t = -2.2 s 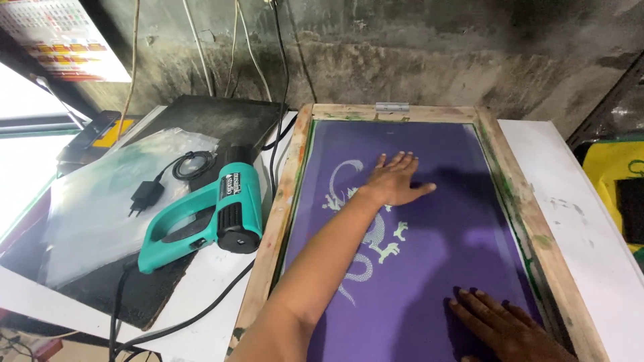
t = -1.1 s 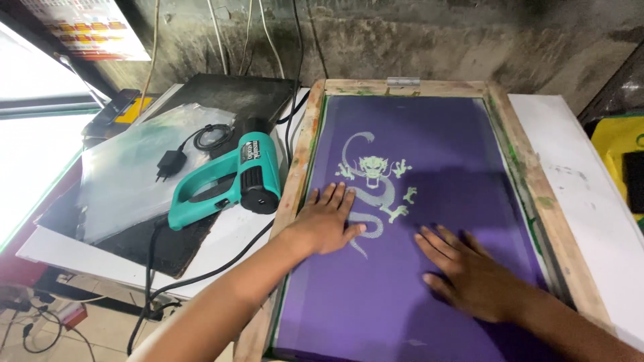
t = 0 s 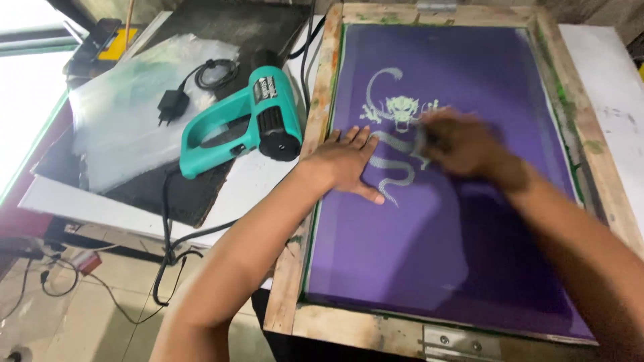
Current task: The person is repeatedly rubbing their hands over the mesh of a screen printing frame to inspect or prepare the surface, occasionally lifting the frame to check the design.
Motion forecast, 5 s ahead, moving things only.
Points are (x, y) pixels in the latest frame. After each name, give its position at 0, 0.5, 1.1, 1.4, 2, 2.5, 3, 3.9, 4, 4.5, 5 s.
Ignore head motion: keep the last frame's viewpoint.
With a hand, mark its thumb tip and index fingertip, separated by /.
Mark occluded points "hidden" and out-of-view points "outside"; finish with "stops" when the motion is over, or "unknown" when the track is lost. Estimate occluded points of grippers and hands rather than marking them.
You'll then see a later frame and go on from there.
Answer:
left hand: (386, 203)/(373, 138) (369, 186)/(374, 126) (367, 185)/(369, 136) (370, 183)/(369, 139) (366, 172)/(362, 142) (351, 153)/(345, 122) (350, 147)/(348, 134) (337, 151)/(349, 136) (320, 153)/(341, 127) (339, 156)/(358, 132) (375, 210)/(396, 178)
right hand: (418, 146)/(421, 126) (403, 179)/(400, 141) (419, 133)/(434, 105) (383, 188)/(375, 154) (395, 178)/(391, 152) (409, 154)/(417, 123) (390, 163)/(393, 126) (402, 206)/(383, 154) (401, 207)/(387, 154) (434, 225)/(415, 158) (408, 184)/(392, 141)

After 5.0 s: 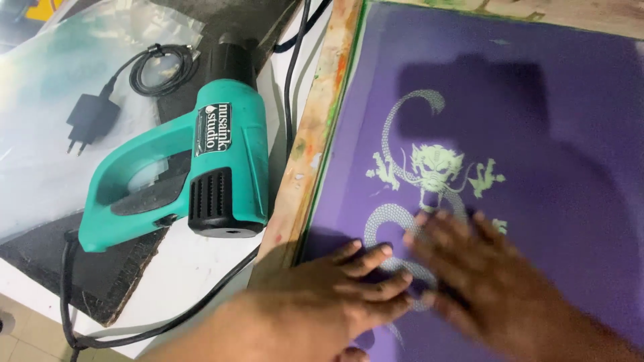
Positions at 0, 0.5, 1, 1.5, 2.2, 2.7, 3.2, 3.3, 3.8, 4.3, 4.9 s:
left hand: (371, 354)/(413, 291) (416, 270)/(416, 208) (444, 320)/(417, 230) outside (378, 316)/(388, 246) (367, 344)/(381, 266) (371, 347)/(381, 270) (372, 349)/(380, 272) (375, 361)/(388, 292) (389, 346)/(393, 256) (380, 344)/(398, 265)
right hand: (428, 296)/(415, 227) (432, 282)/(432, 218) (425, 251)/(439, 199) (524, 345)/(519, 309) (432, 303)/(446, 249) (421, 317)/(424, 244) (384, 340)/(391, 261) (389, 338)/(389, 264) (439, 281)/(467, 213) (412, 331)/(404, 272) (461, 277)/(485, 214)

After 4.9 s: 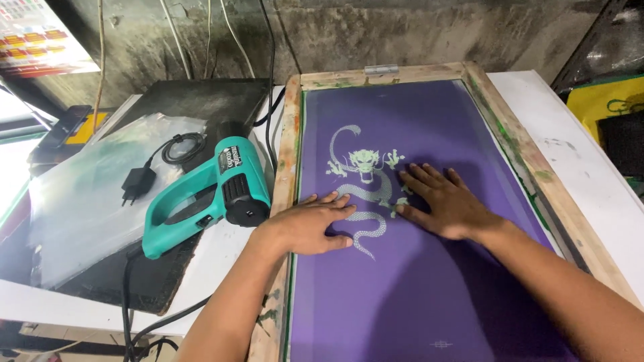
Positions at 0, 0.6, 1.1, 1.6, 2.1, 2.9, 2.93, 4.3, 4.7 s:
left hand: (352, 242)/(355, 208) (351, 244)/(357, 210) (351, 243)/(358, 208) (357, 241)/(358, 210) (356, 241)/(358, 209) (362, 237)/(358, 235) (363, 237)/(358, 238) (344, 239)/(343, 204) (345, 241)/(353, 209)
right hand: (394, 209)/(399, 176) (395, 208)/(399, 178) (394, 208)/(400, 177) (396, 208)/(400, 178) (396, 208)/(401, 179) (395, 208)/(400, 178) (396, 209)/(400, 178) (390, 222)/(400, 178) (367, 331)/(341, 274)

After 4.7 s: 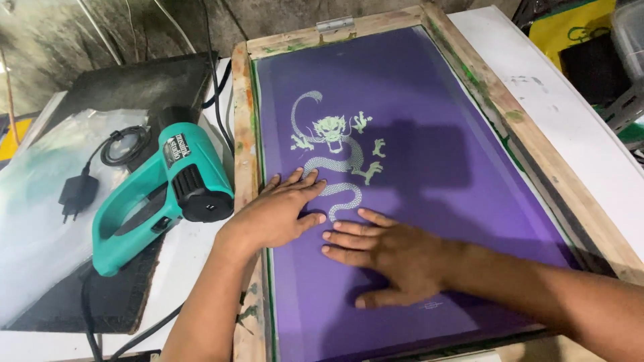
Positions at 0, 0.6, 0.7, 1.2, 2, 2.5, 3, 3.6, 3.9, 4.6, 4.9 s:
left hand: (322, 216)/(326, 181) (325, 231)/(321, 182) (325, 231)/(322, 182) (326, 233)/(325, 181) (322, 248)/(333, 237) (319, 241)/(334, 238) (317, 238)/(336, 235) (208, 165)/(218, 142) (265, 168)/(266, 164) (259, 157)/(249, 124) (259, 140)/(239, 123)
right hand: (356, 305)/(323, 251) (398, 149)/(407, 114) (391, 169)/(397, 129) (373, 260)/(343, 216) (369, 236)/(345, 218) (367, 237)/(347, 217) (376, 242)/(363, 237) (362, 261)/(340, 240) (340, 278)/(320, 258) (501, 140)/(522, 116) (515, 137)/(522, 118)

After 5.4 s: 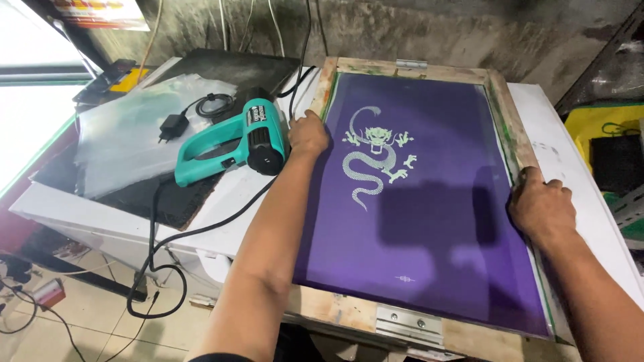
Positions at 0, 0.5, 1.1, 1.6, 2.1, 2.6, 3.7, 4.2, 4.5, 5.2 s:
left hand: (318, 134)/(306, 116) (321, 141)/(313, 117) (330, 180)/(340, 181) (341, 207)/(350, 191) (345, 226)/(357, 176) (343, 225)/(357, 177) (357, 199)/(354, 164) (380, 138)/(365, 121) (384, 115)/(372, 104) (365, 122)/(351, 110)
right hand: (520, 189)/(529, 176) (512, 188)/(526, 174) (365, 211)/(360, 185) (373, 210)/(364, 175) (376, 203)/(374, 162) (380, 156)/(387, 133) (382, 134)/(388, 117) (382, 130)/(389, 114) (391, 126)/(389, 116) (390, 128)/(390, 116)

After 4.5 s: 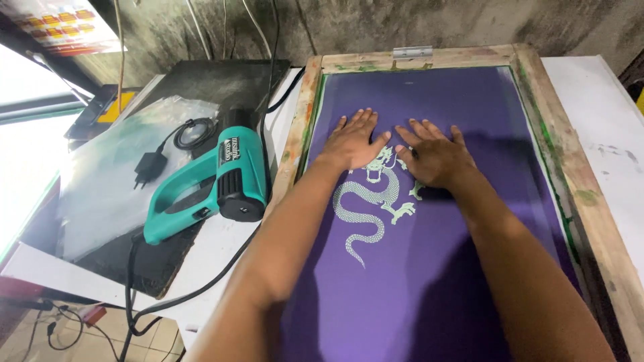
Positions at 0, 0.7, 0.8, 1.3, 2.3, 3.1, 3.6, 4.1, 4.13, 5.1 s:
left hand: (389, 132)/(375, 115) (367, 141)/(350, 124) (376, 135)/(362, 119) (376, 126)/(374, 112) (386, 209)/(374, 178) (350, 254)/(347, 215) (353, 243)/(342, 195) (349, 263)/(347, 212) (348, 265)/(347, 213) (342, 269)/(343, 209)

